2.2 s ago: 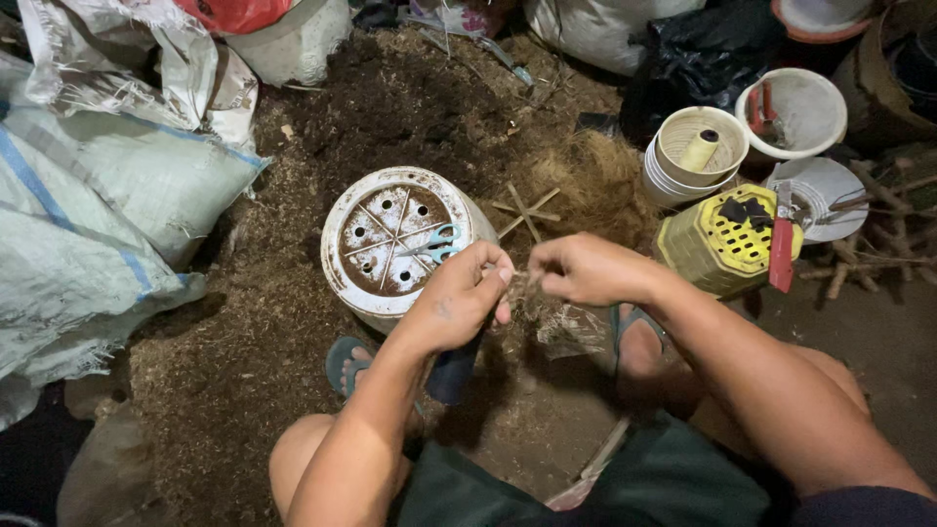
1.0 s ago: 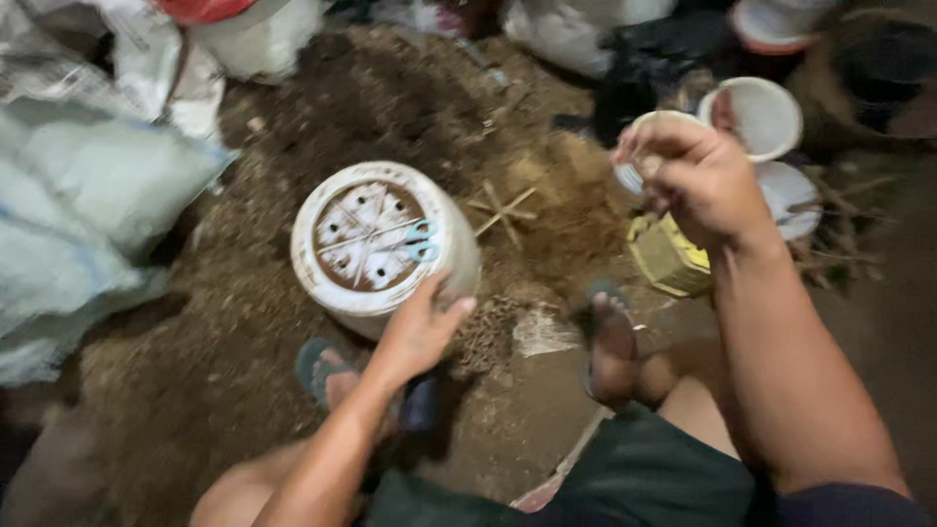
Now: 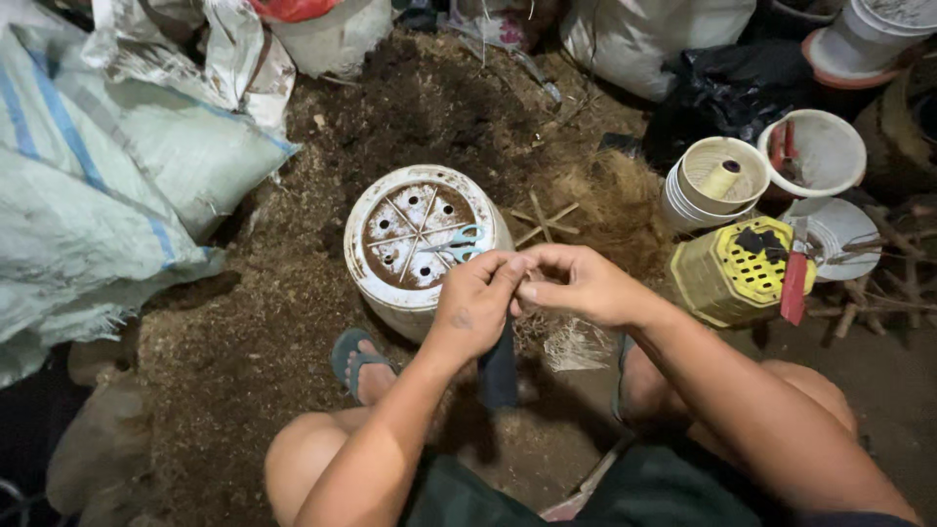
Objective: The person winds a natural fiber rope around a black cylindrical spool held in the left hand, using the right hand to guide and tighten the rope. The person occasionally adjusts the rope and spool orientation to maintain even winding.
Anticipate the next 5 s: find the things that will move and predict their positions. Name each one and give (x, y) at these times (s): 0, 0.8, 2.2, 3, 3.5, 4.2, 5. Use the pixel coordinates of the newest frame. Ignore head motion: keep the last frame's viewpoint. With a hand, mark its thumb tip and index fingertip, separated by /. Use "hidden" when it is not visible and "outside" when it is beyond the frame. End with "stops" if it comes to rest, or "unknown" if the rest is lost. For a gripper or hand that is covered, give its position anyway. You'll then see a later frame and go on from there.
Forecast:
black cylindrical spool: (498, 366) (500, 308) (534, 252) (532, 276) (530, 263) (553, 323) (537, 323)
natural fiber rope: (524, 278) (508, 330) (519, 274) (497, 291) (511, 283) (533, 276) (520, 277)
left hand: (519, 261)/(534, 270) (472, 239)/(464, 220) (509, 259)/(507, 251) (485, 253)/(487, 257) (490, 247)/(483, 247) (531, 298)/(517, 291) (508, 295)/(497, 289)
right hand: (527, 289)/(510, 281) (516, 313)/(526, 327) (532, 271)/(528, 282) (531, 317)/(523, 294) (528, 316)/(516, 308) (544, 261)/(549, 271) (530, 260)/(536, 270)

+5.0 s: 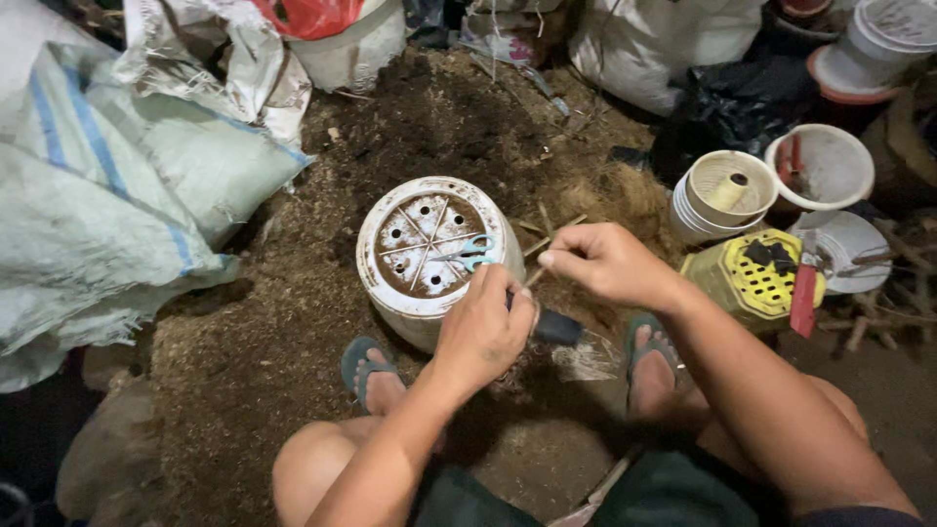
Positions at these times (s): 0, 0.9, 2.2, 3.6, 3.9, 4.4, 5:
black cylindrical spool: (549, 324) hidden (572, 330) (568, 324) (565, 318) (561, 310) (539, 278)
natural fiber rope: (533, 278) (521, 298) (538, 310) (529, 311) (527, 284) (520, 297) (500, 278)
left hand: (521, 296)/(510, 290) (502, 265)/(493, 274) (520, 275)/(517, 291) (508, 275)/(519, 286) (507, 259)/(502, 265) (502, 257)/(512, 272) (478, 251)/(491, 255)
right hand: (543, 262)/(548, 272) (533, 298)/(536, 305) (544, 271)/(540, 273) (542, 299)/(537, 299) (536, 295)/(536, 296) (553, 297)/(543, 292) (522, 348)/(517, 342)

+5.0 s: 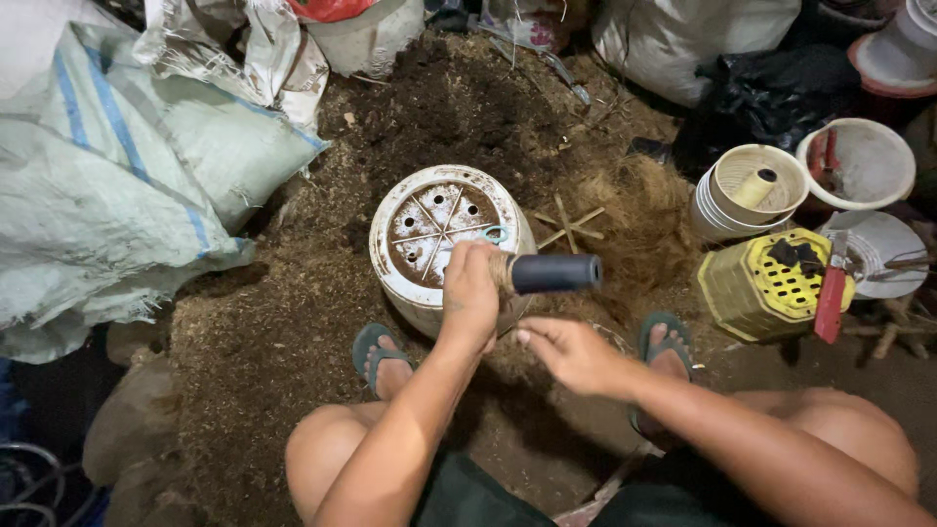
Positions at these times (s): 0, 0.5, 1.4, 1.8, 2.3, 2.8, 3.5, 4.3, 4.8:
black cylindrical spool: (542, 272) (542, 282) (540, 311) (524, 258) (545, 358) (510, 237) (485, 257) (276, 222) (166, 241)
natural fiber rope: (502, 272) (523, 280) (502, 294) (499, 263) (520, 320) (473, 250) (553, 271) (493, 265) (523, 243)
left hand: (479, 245)/(492, 249) (499, 246)/(492, 253) (496, 260)/(507, 272) (469, 231)/(465, 237) (517, 276)/(515, 289) (433, 227)/(451, 232) (405, 222)/(444, 228) (212, 243)/(257, 223) (119, 287)/(155, 262)
right hand: (524, 344)/(519, 337) (553, 309)/(554, 308) (540, 310)/(533, 307) (532, 339)/(527, 341) (556, 274)/(559, 277) (535, 309)/(528, 311) (576, 250)/(567, 246) (680, 250)/(675, 250) (815, 179)/(799, 184)

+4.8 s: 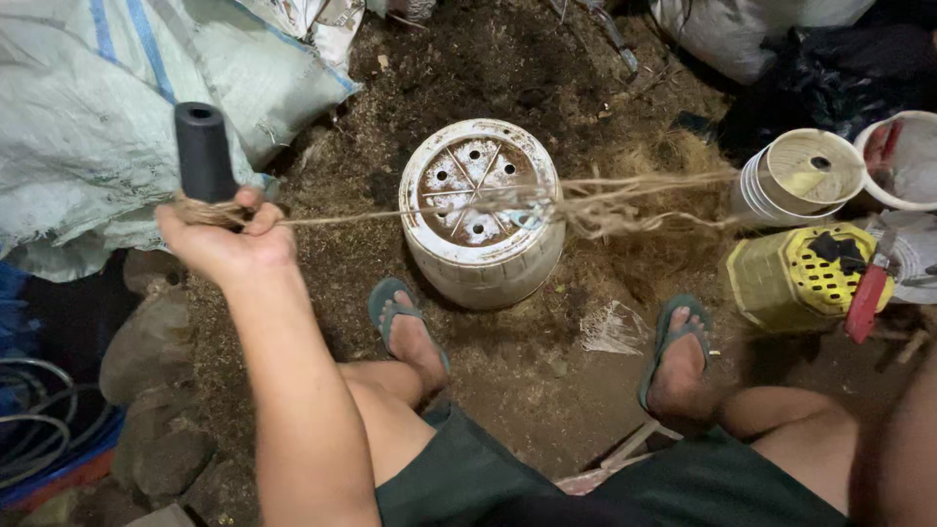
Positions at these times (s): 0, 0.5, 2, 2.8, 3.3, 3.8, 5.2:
black cylindrical spool: (206, 164) (89, 221) (495, 357) (548, 328) (515, 314) (539, 305) (506, 229)
natural fiber rope: (564, 208) hidden (581, 263) (600, 257) (632, 230) (612, 231) (607, 220)
left hand: (158, 207)/(194, 185) (35, 284)/(79, 240) (538, 282)/(555, 255) (575, 275)/(568, 270) (531, 256)/(526, 255) (535, 240)/(536, 246) (467, 168)/(484, 177)

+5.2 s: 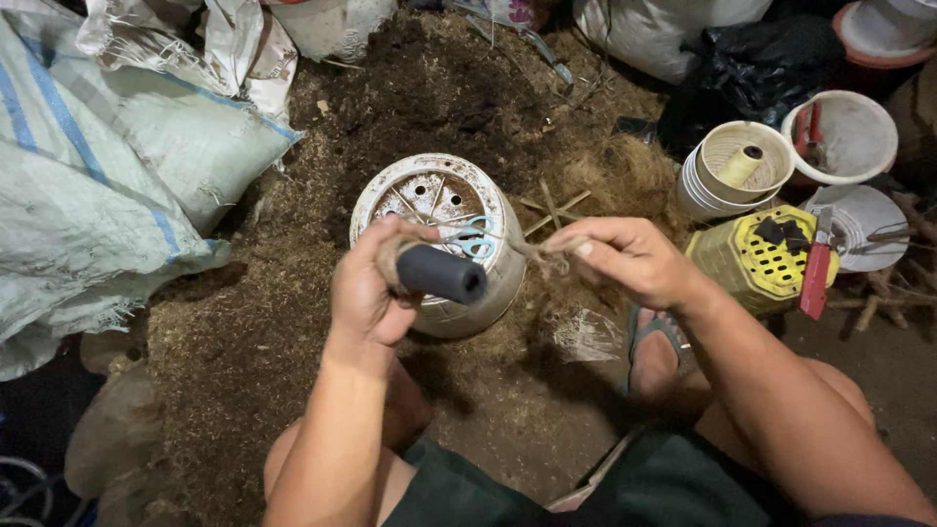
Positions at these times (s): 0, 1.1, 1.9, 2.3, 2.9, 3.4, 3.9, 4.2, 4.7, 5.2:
black cylindrical spool: (432, 271) (357, 277) (478, 262) (498, 244) (496, 251) (487, 235) (494, 254) (532, 315) (521, 249) (534, 314)
natural fiber rope: (527, 249) (525, 225) (438, 255) (462, 250) (464, 257) (466, 267) (451, 260) (511, 296) (484, 256) (502, 295)
left hand: (383, 217)/(403, 224) (308, 219)/(316, 228) (416, 215)/(445, 222) (426, 216)/(450, 220) (435, 245)/(438, 231) (427, 232)/(430, 224) (432, 240)/(450, 244) (493, 265)/(490, 266) (449, 233)/(455, 235) (483, 257)/(486, 263)
right hand: (586, 248)/(555, 247) (771, 143)/(745, 146) (554, 264)/(541, 244) (476, 299)/(464, 285) (596, 288)/(572, 290) (518, 384)/(502, 377) (507, 315)/(490, 310) (532, 253)/(540, 259) (504, 318)/(495, 319) (538, 252)/(538, 258)

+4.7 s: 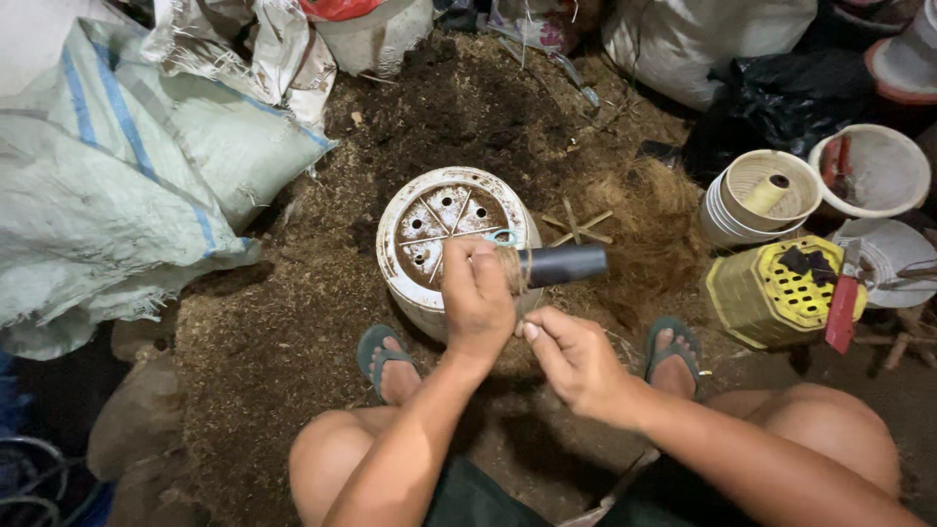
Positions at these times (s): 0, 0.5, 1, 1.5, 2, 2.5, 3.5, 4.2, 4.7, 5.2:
black cylindrical spool: (550, 265) (561, 330) (549, 264) (519, 283) (456, 222) (450, 222) (454, 229) (526, 328) (534, 257) (542, 261)
natural fiber rope: (512, 271) (529, 310) (512, 269) (476, 278) (428, 245) (419, 247) (420, 254) (510, 310) (510, 264) (510, 274)
left hand: (481, 247)/(486, 249) (513, 271)/(515, 277) (480, 243)/(484, 245) (457, 250)/(474, 256) (391, 229)/(413, 228) (388, 229)/(405, 229) (387, 235)/(403, 237) (490, 271)/(487, 277) (485, 247)/(481, 249) (478, 261)/(477, 259)
right hand: (530, 333)/(520, 332) (567, 269)/(566, 276) (530, 336)/(526, 337) (552, 303)/(537, 296) (558, 298)/(544, 295) (561, 282)/(552, 290) (548, 318)/(543, 323) (557, 270)/(562, 274) (553, 329)/(539, 324) (541, 345)/(530, 342)

